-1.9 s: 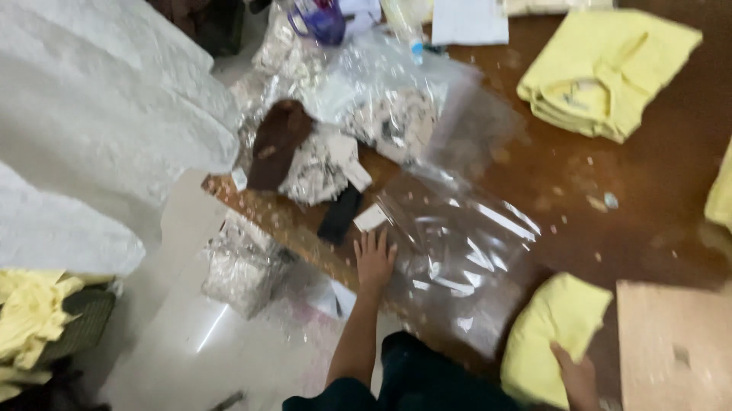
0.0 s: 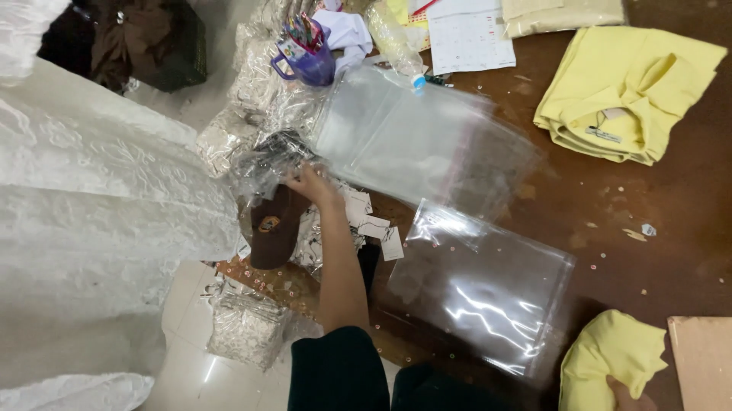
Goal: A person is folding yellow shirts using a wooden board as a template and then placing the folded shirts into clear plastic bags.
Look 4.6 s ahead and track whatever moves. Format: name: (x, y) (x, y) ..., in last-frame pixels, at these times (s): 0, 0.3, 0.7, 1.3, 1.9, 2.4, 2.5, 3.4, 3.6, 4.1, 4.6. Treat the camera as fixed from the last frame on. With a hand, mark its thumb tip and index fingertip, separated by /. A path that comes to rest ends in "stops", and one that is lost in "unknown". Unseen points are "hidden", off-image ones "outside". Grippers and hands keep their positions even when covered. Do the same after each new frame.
folded yellow shirt: (606, 360) (606, 371) (613, 386) outside (650, 410) (618, 402) (597, 398) (600, 398) (609, 404) (567, 349) (547, 333)
clear plastic bag: (480, 285) (480, 285) (484, 297) (487, 305) (483, 299) (496, 310) (489, 302) (441, 241) (377, 238) (385, 251) (385, 251)
left hand: (305, 163)/(289, 166) (360, 200)/(317, 208) (555, 361)/(558, 331) (583, 380)/(583, 349) (556, 387)/(567, 362) (551, 357)/(560, 344) (551, 347)/(558, 334) (516, 264)/(511, 245) (480, 281)/(476, 247) (551, 353)/(534, 346) (500, 340)/(490, 328)
right hand: (609, 375)/(617, 396) (614, 379)/(620, 377) (625, 401)/(628, 393) outside outside outside outside outside outside (593, 376)/(588, 366) (596, 361)/(586, 348)

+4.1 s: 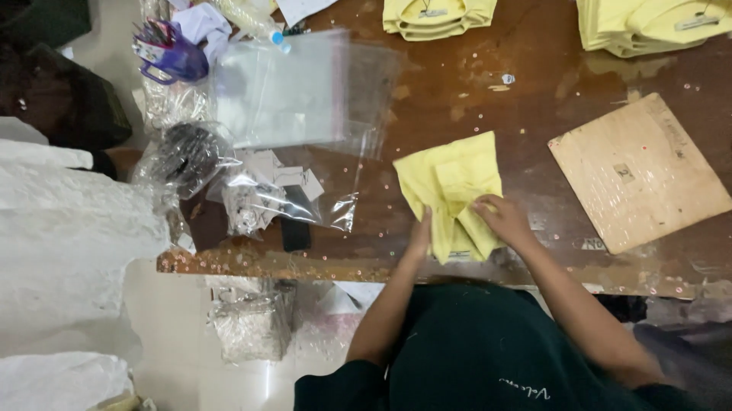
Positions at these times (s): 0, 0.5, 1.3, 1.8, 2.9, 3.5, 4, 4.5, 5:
folded yellow shirt: (452, 194) (453, 197) (452, 188) (452, 188) (438, 186) (441, 191) (442, 187) stops
clear plastic bag: (292, 186) (292, 186) (292, 178) (294, 161) (302, 122) hidden hidden hidden hidden
plain white tag: (311, 185) (311, 185) (311, 185) (311, 185) (304, 177) (318, 193) stops
left hand: (435, 200)/(436, 208) (419, 220)/(412, 217) (338, 207)/(334, 203) (296, 182)/(282, 187) (320, 183)/(304, 182) (325, 202)/(313, 198) (314, 170)/(307, 173) (300, 172)/(302, 177) (308, 170)/(308, 174)
right hand: (472, 203)/(473, 201) (493, 201)/(485, 195) (492, 189)/(484, 186) (494, 192)/(488, 189) (481, 189)/(472, 189) (483, 194)/(477, 194) (483, 192)/(476, 189) stops

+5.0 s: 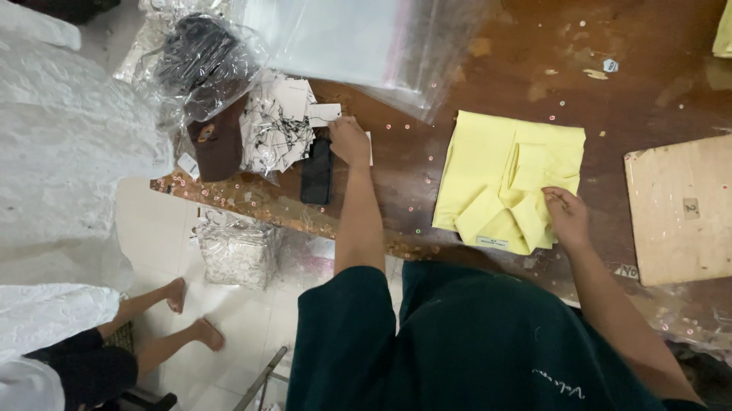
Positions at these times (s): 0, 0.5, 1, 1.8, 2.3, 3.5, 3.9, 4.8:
folded yellow shirt: (509, 180) (520, 186) (527, 189) (517, 180) (527, 192) (533, 195) stops
hang tag with black string: (325, 114) (438, 172) (515, 262) (555, 276) (571, 287) hidden (541, 285) (537, 286)
left hand: (352, 120)/(351, 126) (495, 203)/(491, 202) (528, 246)/(527, 233) (495, 240)/(490, 238) (536, 251)/(538, 249) (537, 228)/(534, 200) (543, 259)/(555, 238) (547, 265)/(564, 245)
right hand: (549, 198)/(545, 193) (556, 206)/(560, 198) (532, 253)/(529, 254) (499, 260)/(491, 255) (534, 253)/(534, 257) (543, 272)/(541, 266) (553, 270)/(552, 265) (547, 257)/(548, 255)

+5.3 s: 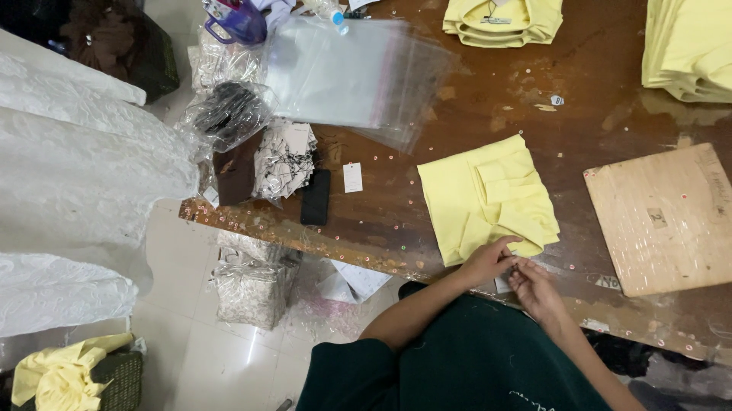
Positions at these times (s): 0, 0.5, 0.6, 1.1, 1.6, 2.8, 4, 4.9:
folded yellow shirt: (487, 198) (487, 198) (487, 198) (487, 198) (488, 201) (494, 228) (515, 3) outside
hang tag with black string: (504, 283) (505, 281) (505, 281) (501, 280) hidden outside stops
left hand: (516, 261)/(522, 241) (522, 258)/(528, 253) (522, 259)/(527, 252) (521, 259)/(526, 252) (485, 262)/(491, 250) (468, 245)/(450, 223) outside (446, 125)/(441, 121)
right hand: (518, 263)/(517, 260) (519, 260)/(520, 258) (519, 261)/(519, 259) (497, 277)/(504, 278) (544, 263)/(546, 273) (527, 242)/(543, 237) outside (514, 98)/(509, 108)

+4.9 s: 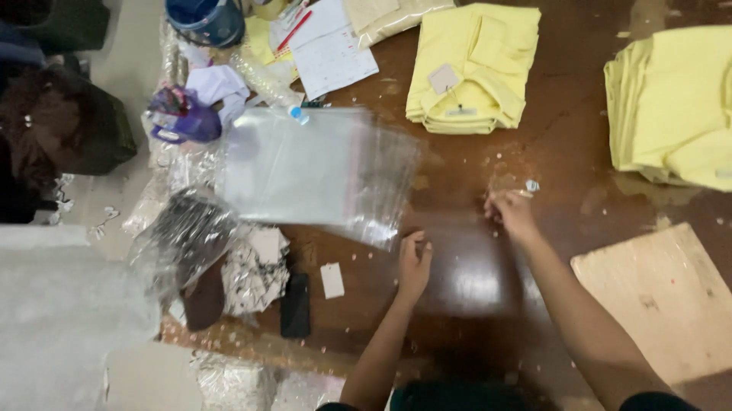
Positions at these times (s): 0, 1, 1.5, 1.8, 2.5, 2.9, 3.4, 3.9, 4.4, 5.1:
left hand: (428, 243)/(421, 233) outside/(547, 396) outside outside outside outside outside outside outside outside
right hand: (492, 194)/(489, 204) outside outside/(553, 401) outside outside outside outside outside outside outside

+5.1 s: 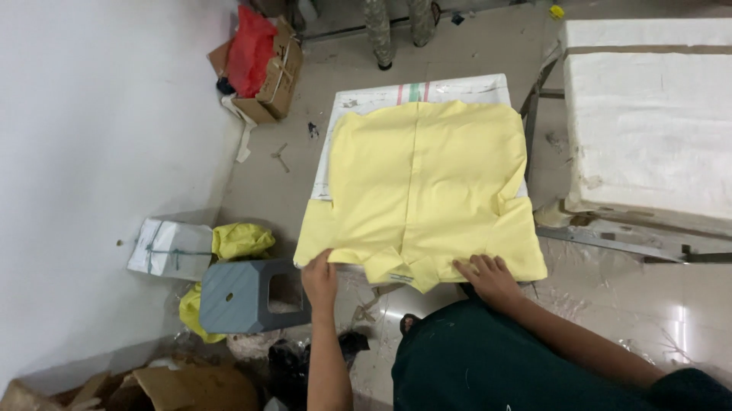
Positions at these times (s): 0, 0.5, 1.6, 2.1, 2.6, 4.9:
unfolded yellow shirt: (421, 192) (410, 201) (441, 392) (436, 364) outside outside
left hand: (330, 263)/(331, 253) (331, 289)/(333, 288) outside outside outside outside
right hand: (474, 280)/(455, 263) (488, 278)/(448, 264) (446, 378)/(434, 377) (402, 405)/(397, 400) unknown

